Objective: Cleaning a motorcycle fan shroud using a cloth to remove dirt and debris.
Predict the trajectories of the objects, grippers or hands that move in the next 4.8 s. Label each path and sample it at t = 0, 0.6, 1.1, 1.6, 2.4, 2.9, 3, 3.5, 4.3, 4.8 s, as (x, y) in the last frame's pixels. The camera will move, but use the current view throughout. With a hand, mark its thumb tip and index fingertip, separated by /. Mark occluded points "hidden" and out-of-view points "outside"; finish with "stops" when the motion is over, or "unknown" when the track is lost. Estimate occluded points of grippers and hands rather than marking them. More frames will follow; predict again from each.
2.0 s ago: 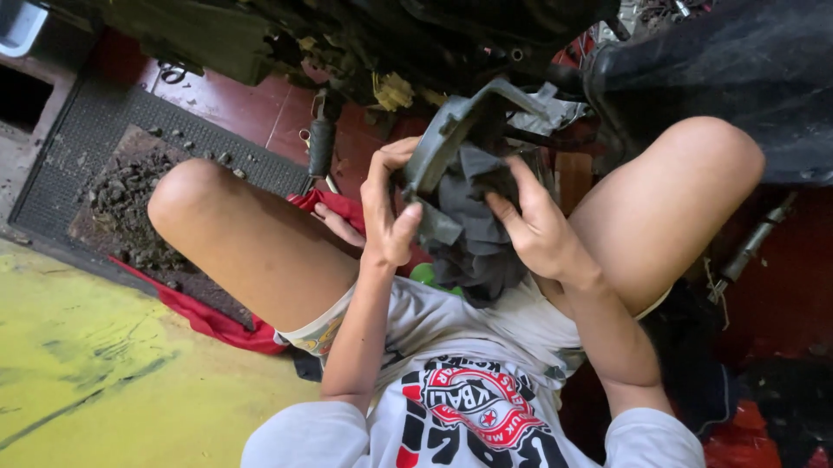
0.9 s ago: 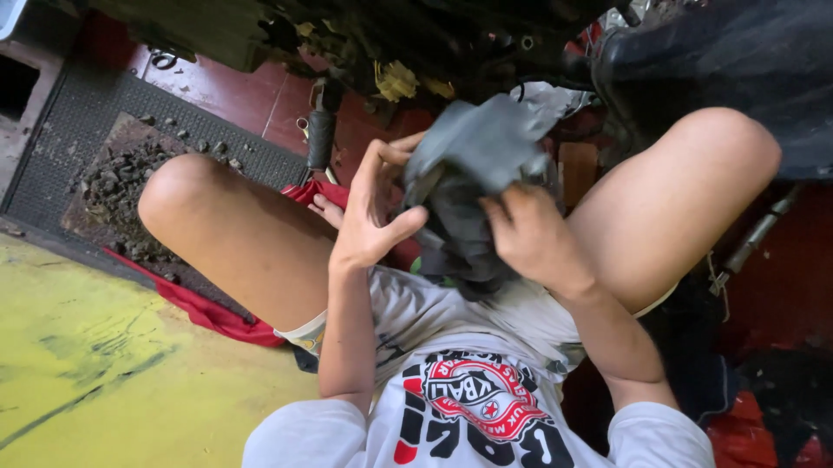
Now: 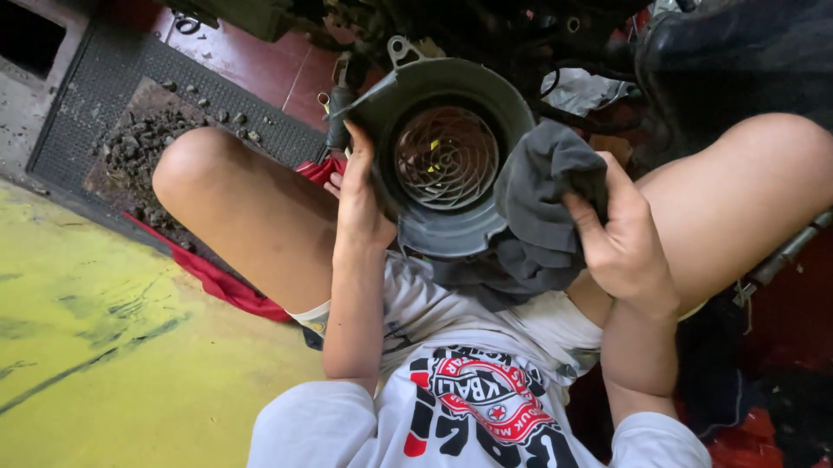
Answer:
gray plastic fan shroud: (442, 156) (467, 175) (498, 164) (494, 145) (483, 144) (478, 148) (477, 147) (489, 163) (478, 205) (502, 155)
dark gray cloth: (544, 208) (527, 224) (507, 245) (500, 229) (488, 227) (485, 220) (474, 226) (488, 211) (538, 203) (568, 163)
left hand: (348, 132)/(381, 111) (456, 205)/(446, 167) (473, 213)/(460, 120) (462, 202)/(451, 113) (444, 210)/(445, 113) (443, 215)/(443, 116) (439, 212)/(438, 115) (447, 219)/(444, 122) (466, 225)/(461, 131) (501, 250)/(451, 130)
right hand: (565, 186)/(551, 174) (535, 195)/(528, 182) (536, 180)/(514, 167) (528, 200)/(520, 161) (518, 196)/(511, 168) (510, 216)/(501, 185) (509, 219)/(499, 184) (519, 208)/(506, 179) (544, 201)/(542, 147) (570, 135)/(581, 129)

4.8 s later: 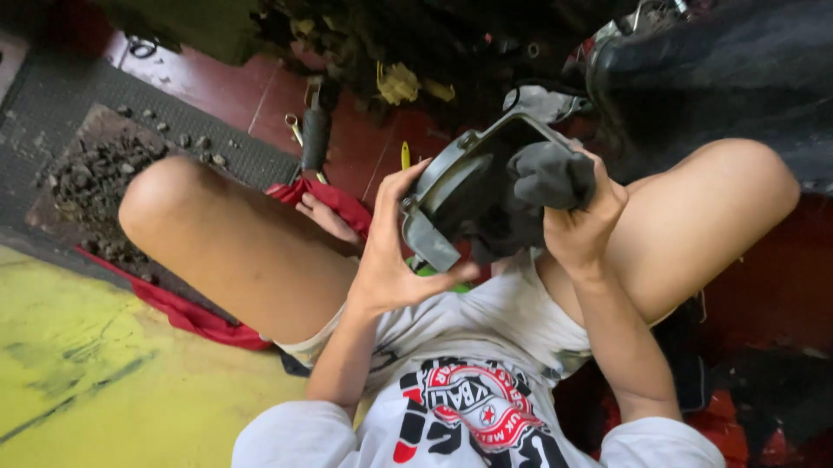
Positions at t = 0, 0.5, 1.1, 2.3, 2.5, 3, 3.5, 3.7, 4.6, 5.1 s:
gray plastic fan shroud: (475, 182) (453, 166) (450, 175) (466, 183) (465, 181) (468, 191) (477, 192) (476, 186) (487, 188) (444, 172)
dark gray cloth: (540, 189) (501, 242) (509, 221) (515, 228) (499, 233) (502, 233) (498, 254) (498, 244) (474, 244) (473, 254)
left hand: (477, 275)/(425, 157) (477, 252)/(425, 168) (476, 249)/(436, 169) (476, 258)/(447, 174) (470, 266)/(452, 174) (481, 269)/(452, 178) (476, 270)/(454, 177) (471, 274)/(454, 175) (462, 278)/(471, 177) (441, 250)/(394, 150)
right hand: (540, 162)/(552, 154) (520, 219)/(509, 220) (523, 188)/(511, 196) (529, 222)/(526, 201) (519, 223)/(505, 210) (533, 210)/(519, 207) (522, 233)/(517, 212) (526, 228)/(533, 212) (494, 244)/(495, 220) (497, 261)/(497, 239)

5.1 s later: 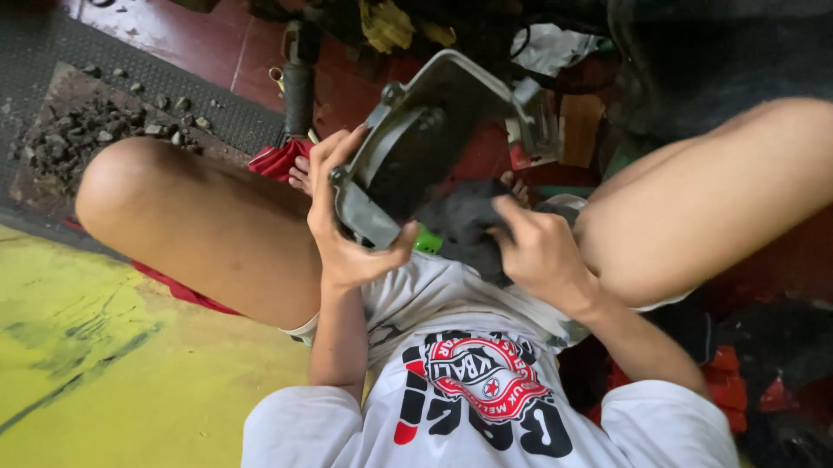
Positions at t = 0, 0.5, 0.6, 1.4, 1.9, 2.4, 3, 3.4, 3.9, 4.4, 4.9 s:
gray plastic fan shroud: (423, 146) (426, 145) (421, 143) (413, 153) (429, 153) (434, 158) (439, 150) (443, 150) (443, 151) (477, 144) (469, 150)
dark gray cloth: (471, 224) (469, 220) (468, 221) (465, 203) (455, 220) (458, 211) (476, 196) (461, 218) (481, 201) (470, 212) (481, 216)
left hand: (431, 228)/(365, 129) (451, 228)/(379, 135) (452, 226)/(385, 137) (449, 223)/(406, 183) (447, 221)/(404, 183) (447, 224)/(401, 174) (445, 224)/(398, 172) (449, 226)/(408, 179) (451, 228)/(410, 187) (474, 223)/(425, 122) (438, 204)/(428, 142)
right hand: (496, 227)/(494, 205) (487, 211)/(474, 207) (483, 212)/(471, 202) (494, 180)/(493, 165) (487, 199)/(479, 193) (488, 197)/(487, 189) (493, 192)/(484, 173) (487, 207)/(477, 193) (507, 170)/(487, 164) (486, 187)/(474, 190) (507, 182)/(504, 191)

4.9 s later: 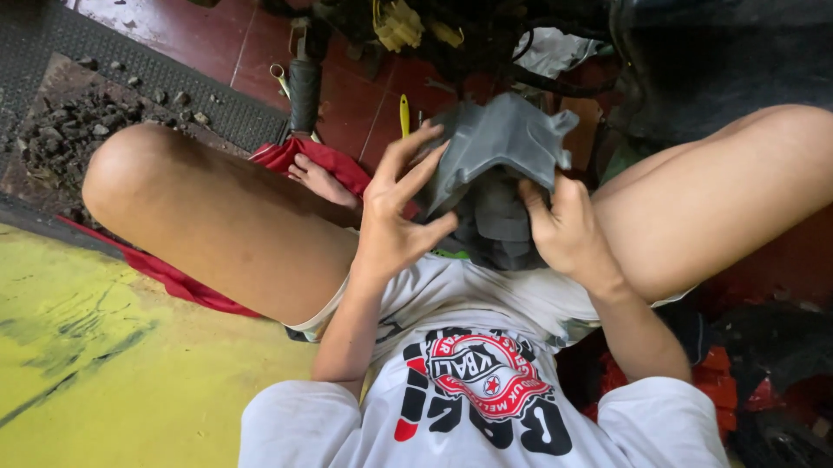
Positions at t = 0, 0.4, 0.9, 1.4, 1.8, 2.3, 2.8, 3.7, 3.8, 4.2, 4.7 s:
gray plastic fan shroud: (492, 153) (478, 150) (459, 142) (461, 126) (467, 138) (473, 138) (475, 149) (475, 136) (477, 140) (462, 159) (475, 173)
dark gray cloth: (497, 221) (504, 224) (482, 221) (479, 213) (489, 216) (491, 233) (482, 242) (477, 251) (478, 256) (529, 271) (524, 231)
left hand: (456, 206)/(452, 144) (457, 202)/(449, 138) (454, 199)/(448, 132) (448, 193)/(441, 123) (458, 198)/(450, 133) (455, 197)/(463, 143) (450, 201)/(461, 148) (463, 199)/(425, 137) (466, 200)/(428, 138) (444, 192)/(419, 141) (456, 219)/(432, 161)
right hand: (526, 188)/(522, 197) (533, 184)/(519, 187) (512, 184)/(508, 185) (501, 202)/(510, 179) (518, 183)/(517, 167) (519, 201)/(513, 182) (500, 216)/(509, 185) (499, 228)/(487, 214) (499, 240)/(487, 240) (562, 271)/(542, 253) (545, 224)/(536, 222)

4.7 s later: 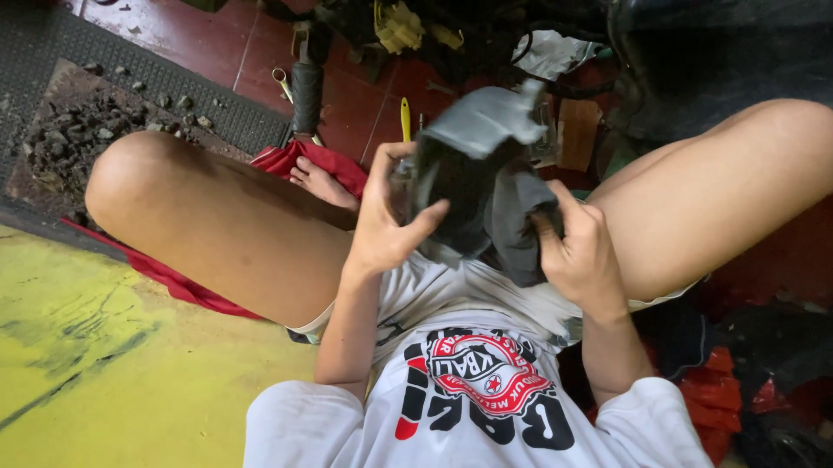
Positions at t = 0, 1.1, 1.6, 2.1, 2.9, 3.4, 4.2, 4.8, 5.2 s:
gray plastic fan shroud: (469, 162) (466, 154) (459, 150) (461, 165) (484, 162) (522, 174) (518, 182) (501, 167) (507, 180)
dark gray cloth: (518, 221) (485, 222) (485, 201) (492, 205) (508, 228) (522, 215) (504, 242) (499, 247) (494, 252)
left hand: (450, 208)/(425, 151) (458, 219)/(447, 136) (450, 217)/(440, 132) (453, 219)/(443, 135) (465, 203)/(442, 129) (475, 309)/(486, 162) (480, 285)/(454, 151) (486, 298)/(447, 150) (472, 299)/(461, 155)
right hand: (538, 214)/(530, 212) (506, 213)/(511, 206) (509, 212)/(512, 204) (513, 200)/(514, 185) (529, 226)/(513, 221) (535, 223)/(519, 210) (531, 237)/(517, 235) (510, 239)/(493, 234) (514, 243)/(502, 224)

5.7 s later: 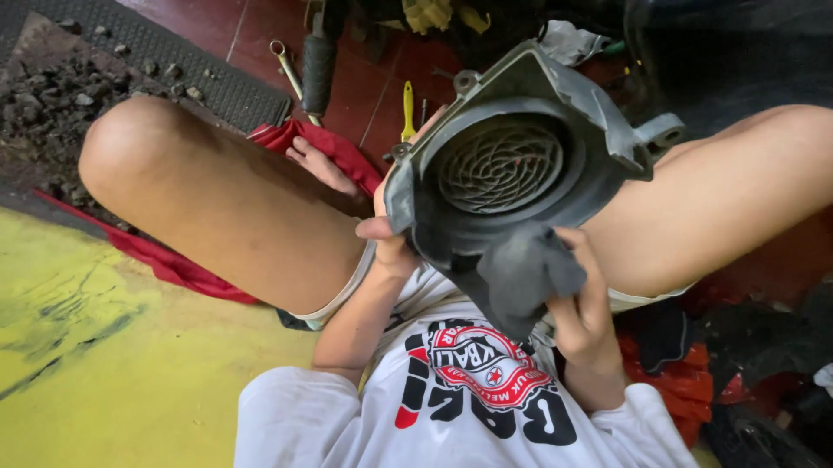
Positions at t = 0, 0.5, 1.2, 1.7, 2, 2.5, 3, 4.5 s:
gray plastic fan shroud: (510, 162) (493, 146) (539, 191) (554, 214) (555, 222) (540, 196) (538, 195) (512, 176)
dark gray cloth: (523, 276) (518, 273) (506, 303) (521, 316) (515, 325) (514, 288) (511, 284) (541, 218)
left hand: (384, 235)/(444, 135) (367, 231)/(414, 138) (467, 323)/(478, 180) (485, 314)/(521, 209) (499, 314)/(537, 216) (505, 275)/(521, 175) (510, 282)/(531, 192) (513, 227)/(502, 193)
right hand: (548, 280)/(536, 241) (510, 286)/(550, 253) (530, 286)/(509, 248) (537, 288)/(516, 270) (567, 280)/(523, 254) (508, 320)/(513, 277) (514, 303)/(502, 277) (528, 252)/(561, 216)

